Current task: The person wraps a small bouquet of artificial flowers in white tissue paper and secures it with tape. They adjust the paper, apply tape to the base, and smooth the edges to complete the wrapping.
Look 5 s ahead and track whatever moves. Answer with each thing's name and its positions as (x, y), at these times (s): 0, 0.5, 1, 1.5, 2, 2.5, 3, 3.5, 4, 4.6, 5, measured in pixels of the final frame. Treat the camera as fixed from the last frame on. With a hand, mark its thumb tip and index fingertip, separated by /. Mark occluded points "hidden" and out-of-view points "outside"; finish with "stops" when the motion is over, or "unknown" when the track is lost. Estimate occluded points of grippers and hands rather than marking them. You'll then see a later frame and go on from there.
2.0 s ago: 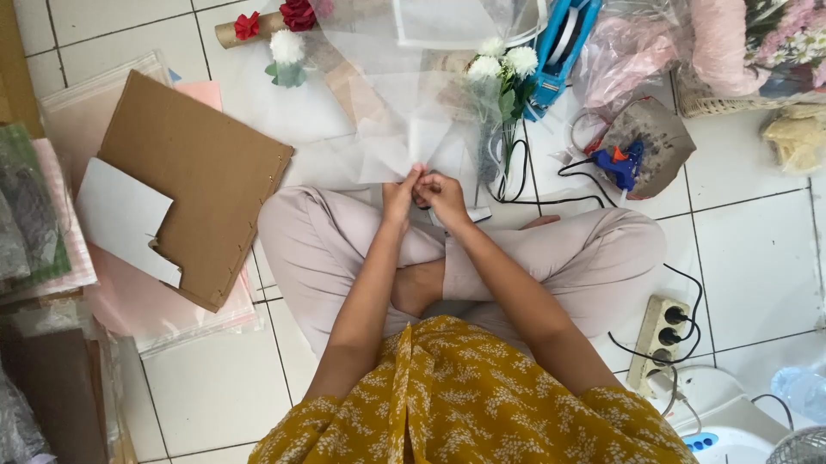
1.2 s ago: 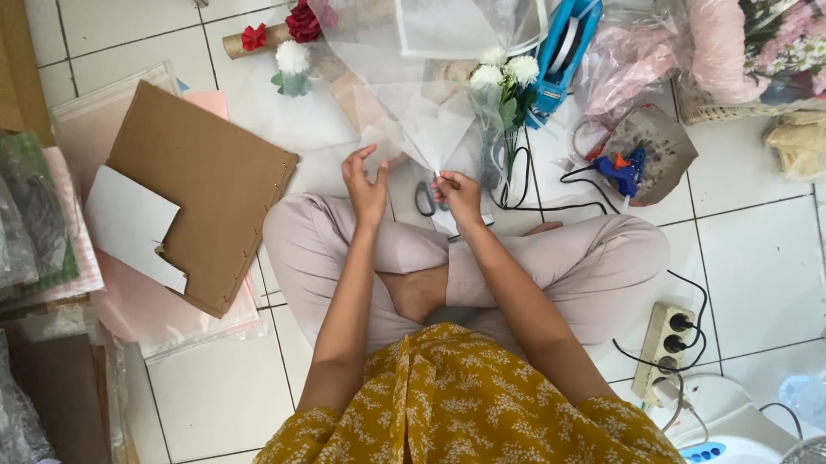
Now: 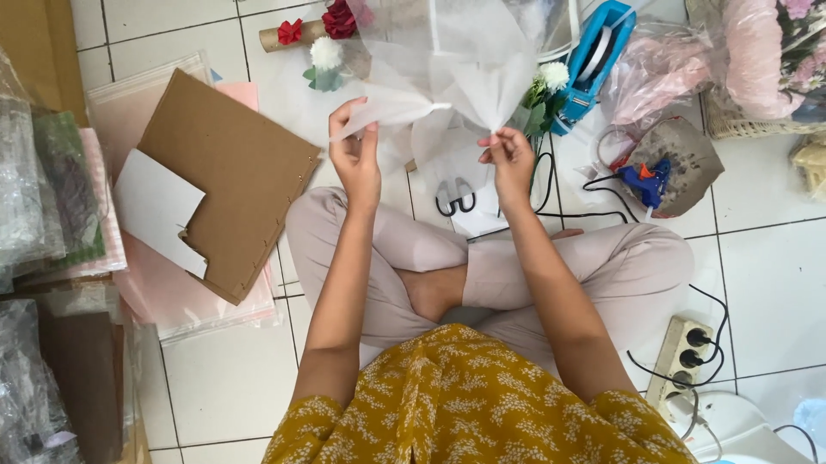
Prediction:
folded white tissue paper fan: (490, 80) (478, 103) (465, 111) (470, 103) (339, 127) (307, 132) (321, 124) (330, 119) (355, 118) (363, 118) (404, 123)
folded white tissue paper fan: (387, 103) (399, 115) (383, 70) (426, 107) (327, 131) (293, 140) (311, 128) (324, 126) (344, 123) (343, 117) (384, 113)
rose bouquet with cardboard base: (382, 80) (382, 80) (382, 80) (382, 80) (382, 80) (382, 80) (382, 80) (382, 80) (382, 80) (392, 101) (433, 120)
large translucent white wrapping sheet: (426, 45) (426, 45) (426, 45) (426, 45) (426, 45) (426, 45) (427, 46) (498, 13) (545, 20) stops
left hand: (371, 121)/(359, 101) (374, 124)/(367, 114) (379, 126)/(393, 101) (448, 178)/(457, 161) (368, 148)/(358, 128) (347, 147)/(325, 127) (353, 142)/(344, 124) (359, 143)/(351, 125) (375, 147)/(363, 127) (368, 154)/(365, 140) (392, 152)/(401, 143)
right hand: (495, 135)/(495, 131) (475, 149)/(476, 146) (462, 157)/(461, 158) (457, 158)/(456, 146) (477, 124)/(471, 104) (447, 98)/(462, 69) (451, 87)/(453, 72) (561, 31)/(583, 25) (463, 126)/(472, 100) (405, 151)/(422, 125) (438, 183)/(454, 167)

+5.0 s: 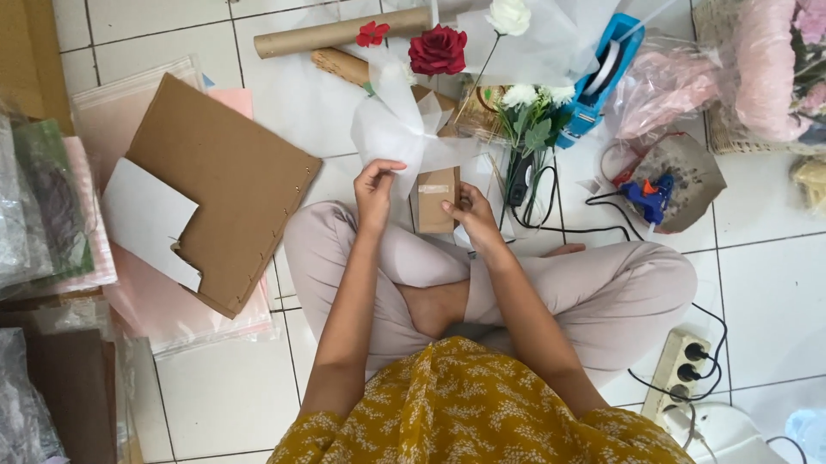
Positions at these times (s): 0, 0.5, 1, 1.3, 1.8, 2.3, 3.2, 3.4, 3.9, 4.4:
folded white tissue paper fan: (407, 139) (437, 149) (433, 125) (440, 113) (507, 92) (470, 88) (460, 101) (464, 89) stops
folded white tissue paper fan: (387, 131) (415, 136) (415, 144) (416, 139) (328, 78) (402, 86) (395, 109) (380, 104) stops
pink wrapped flower bouquet: (785, 64) (785, 64) (785, 64) (785, 64) (785, 64) (785, 64) (785, 64) (785, 64) (785, 64) (771, 82)
left hand: (395, 171)/(405, 164) (401, 174)/(418, 160) (394, 171)/(376, 150) (411, 172)/(405, 157) (328, 130)/(296, 113) (414, 128)/(403, 131) (411, 154)/(408, 149) (416, 157)/(409, 150) (610, 160)/(622, 153) (679, 142)/(715, 126)
right hand: (441, 201)/(456, 182) (488, 171)/(493, 153) (460, 152)/(462, 149) (465, 145)/(461, 142) (504, 142)/(505, 136) (460, 137)/(463, 134) (458, 160)/(464, 144) (547, 147)/(551, 134) (764, 137)/(819, 135) (781, 134)/(823, 136)

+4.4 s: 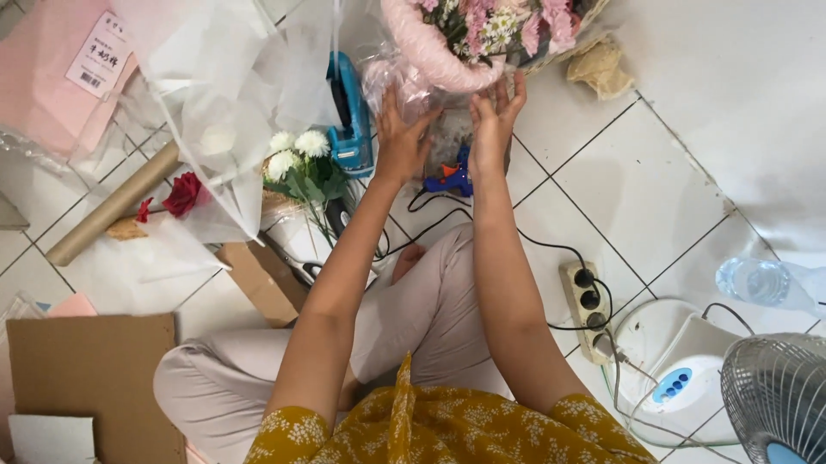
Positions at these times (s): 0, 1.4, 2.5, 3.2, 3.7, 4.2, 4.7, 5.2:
folded white tissue paper fan: (232, 196) (232, 196) (232, 196) (232, 196) (232, 196) (245, 207) (245, 223) (255, 244)
folded white tissue paper fan: (168, 258) (168, 258) (168, 258) (168, 258) (175, 251) (175, 261) (184, 266) (189, 285)
rose bouquet with cardboard base: (239, 247) (239, 247) (239, 247) (239, 247) (239, 247) (235, 255) (238, 263) (238, 273)
pink wrapped flower bouquet: (478, 31) (450, 33) (443, 20) stops
left hand: (429, 136)/(440, 109) (426, 110)/(419, 90) (427, 181)/(426, 158) (306, 300)/(309, 280) (226, 278)/(217, 270) (221, 275)/(214, 282) (224, 284)/(220, 290) (222, 296)/(221, 304)
right hand: (477, 95)/(517, 70) (535, 26)/(541, 31) (548, 37)/(550, 46) (528, 402)/(541, 415) (247, 304)/(245, 294) (263, 244)/(269, 238) (267, 254)/(271, 248) (270, 267)/(269, 263)

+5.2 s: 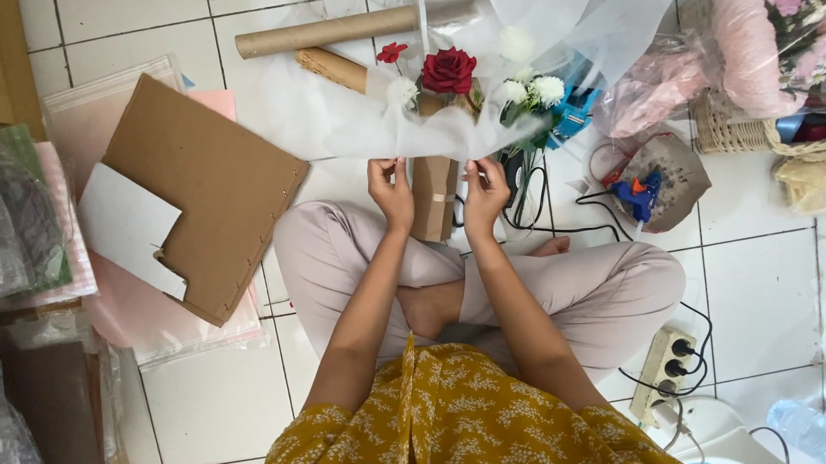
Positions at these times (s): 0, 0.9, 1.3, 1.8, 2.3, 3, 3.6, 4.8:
folded white tissue paper fan: (480, 133) (461, 104) (442, 107) (449, 117) (443, 95) (443, 96) (433, 72) (454, 93)
folded white tissue paper fan: (381, 131) (415, 105) (397, 118) (402, 118) (403, 96) (403, 96) (379, 68) (389, 92)
rose bouquet with cardboard base: (436, 148) (434, 143) (422, 140) (425, 143) (419, 128) (418, 132) (386, 109) (411, 134)
left hand: (398, 160)/(394, 166) (428, 146)/(423, 151) (406, 157)/(403, 160) (410, 154)/(406, 157) (408, 132)/(401, 137) (407, 135)/(402, 141) (377, 121)/(369, 123) (399, 145)/(397, 148)
right hand: (471, 161)/(472, 157) (444, 148)/(450, 144) (430, 152)/(436, 150) (432, 156)/(437, 159) (425, 138)/(431, 139) (423, 140)/(430, 140) (395, 130)/(401, 132) (421, 144)/(430, 145)

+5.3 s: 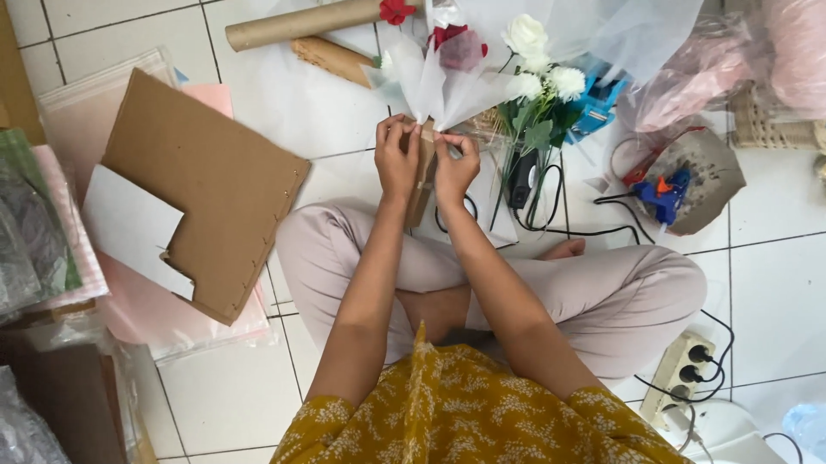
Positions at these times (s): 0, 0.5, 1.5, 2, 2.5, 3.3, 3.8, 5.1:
left hand: (418, 126)/(411, 133) (413, 121)/(410, 120) (420, 133)/(420, 131) (422, 132)/(421, 132) (426, 136)/(421, 136) (434, 139)/(431, 137) stops
right hand: (436, 135)/(443, 139) (431, 126)/(441, 129) (438, 140)/(443, 143) (437, 143)/(444, 141) (438, 141)/(444, 142) (439, 148)/(443, 140) (452, 162)/(448, 146) (597, 130)/(584, 132)

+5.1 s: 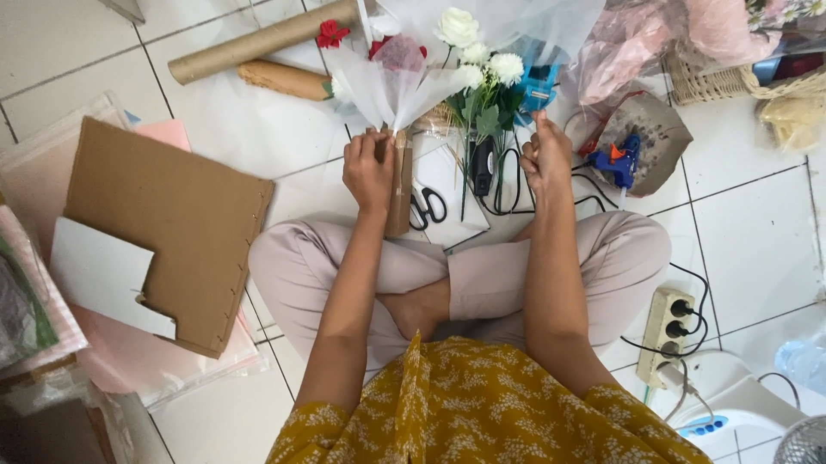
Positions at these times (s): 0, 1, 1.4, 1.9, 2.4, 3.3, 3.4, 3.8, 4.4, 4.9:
folded white tissue paper fan: (421, 90) (417, 89) (416, 88) (417, 90) (417, 90) (416, 88) (417, 89) (411, 91) (396, 85) (401, 85)
piece of clear tape: hidden hidden hidden hidden hidden (543, 107) (538, 114) (437, 115) (385, 135) (385, 137)
left hand: (391, 140)/(380, 141) (391, 140)/(380, 135) (391, 141)/(378, 134) (391, 140)/(378, 132) (390, 141)/(377, 133) (389, 140)/(376, 132) (390, 140)/(375, 131) (390, 141)/(373, 128) (390, 141)/(370, 121) (390, 142)/(371, 121)
right hand: (542, 110)/(532, 115) (535, 134)/(539, 118) (537, 106)/(543, 108) (530, 122)/(536, 107) (536, 105)/(541, 109) (547, 108)/(551, 108) (541, 117)/(546, 112) (450, 123)/(437, 103) (401, 132)/(381, 131) (400, 132)/(381, 133)

